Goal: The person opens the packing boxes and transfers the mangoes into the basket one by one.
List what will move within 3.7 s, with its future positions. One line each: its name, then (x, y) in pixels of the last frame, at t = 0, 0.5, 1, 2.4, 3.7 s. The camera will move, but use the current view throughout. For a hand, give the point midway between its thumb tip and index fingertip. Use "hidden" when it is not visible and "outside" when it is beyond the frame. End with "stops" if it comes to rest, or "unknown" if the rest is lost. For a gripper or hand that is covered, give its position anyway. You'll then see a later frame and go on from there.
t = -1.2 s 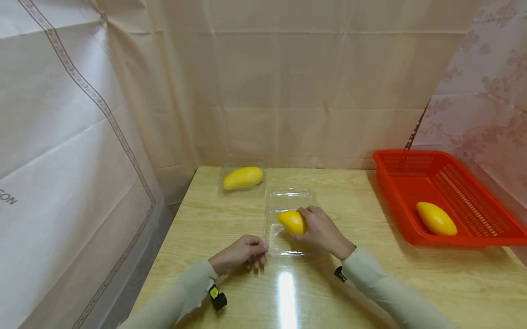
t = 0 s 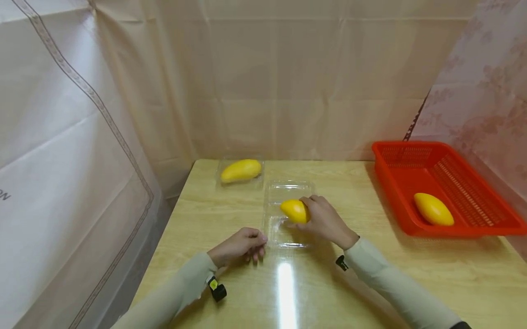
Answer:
yellow mango: (296, 211) (299, 210) (300, 209) (307, 205) (316, 202)
right hand: (299, 214) (301, 212) (302, 210) (309, 207) (318, 206)

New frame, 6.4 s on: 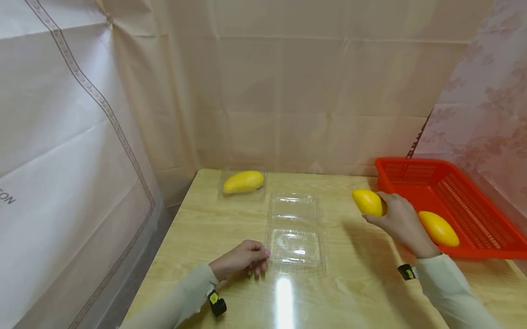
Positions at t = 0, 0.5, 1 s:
yellow mango: (369, 203) (377, 201) (390, 198)
right hand: (369, 206) (375, 204) (386, 201)

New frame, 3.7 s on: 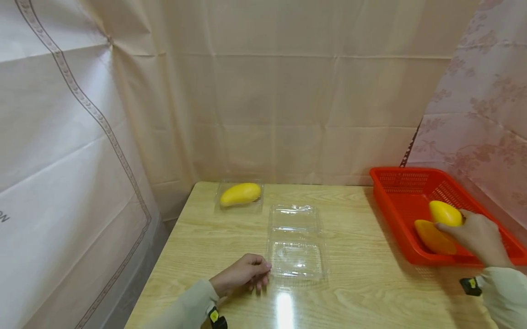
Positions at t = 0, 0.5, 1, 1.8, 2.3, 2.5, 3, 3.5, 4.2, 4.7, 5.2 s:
yellow mango: (447, 216) (456, 221) (460, 227) (460, 235) (456, 239) (458, 240) (462, 243) stops
right hand: (450, 222) (460, 228) (466, 235) (465, 245) (460, 249) unknown

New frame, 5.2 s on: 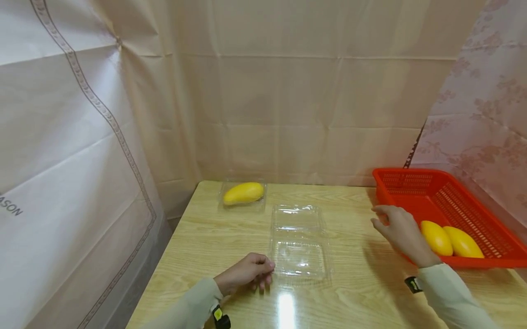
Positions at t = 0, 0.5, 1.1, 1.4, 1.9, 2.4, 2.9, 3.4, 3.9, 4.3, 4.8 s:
right hand: (372, 215) (358, 219) (341, 228) (335, 227) (326, 229) (323, 231) (326, 230) (326, 227) (329, 231) (329, 237) (328, 248)

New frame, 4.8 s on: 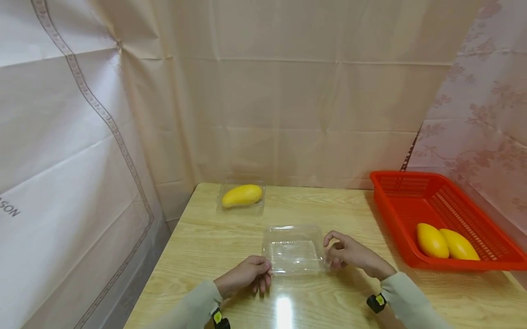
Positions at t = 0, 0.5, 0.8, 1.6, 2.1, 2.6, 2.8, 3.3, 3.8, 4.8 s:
left hand: (273, 271) (273, 269) (269, 261) (268, 260) (270, 260) stops

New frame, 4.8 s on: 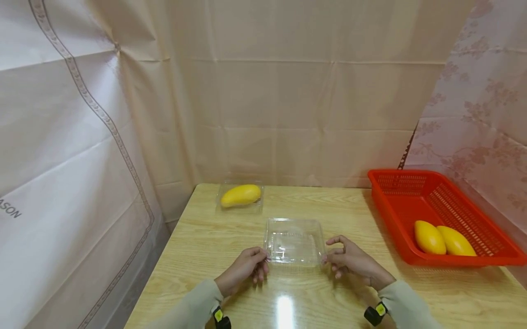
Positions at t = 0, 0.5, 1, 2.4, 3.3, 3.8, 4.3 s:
clear plastic clamshell box: (294, 242) (299, 234) (305, 218) (317, 199) stops
left hand: (270, 256) (275, 247) (283, 230) (297, 204) (296, 207) (291, 222) (287, 244)
right hand: (327, 248) (330, 239) (335, 223) (343, 203) (346, 207) (347, 219) (335, 238)

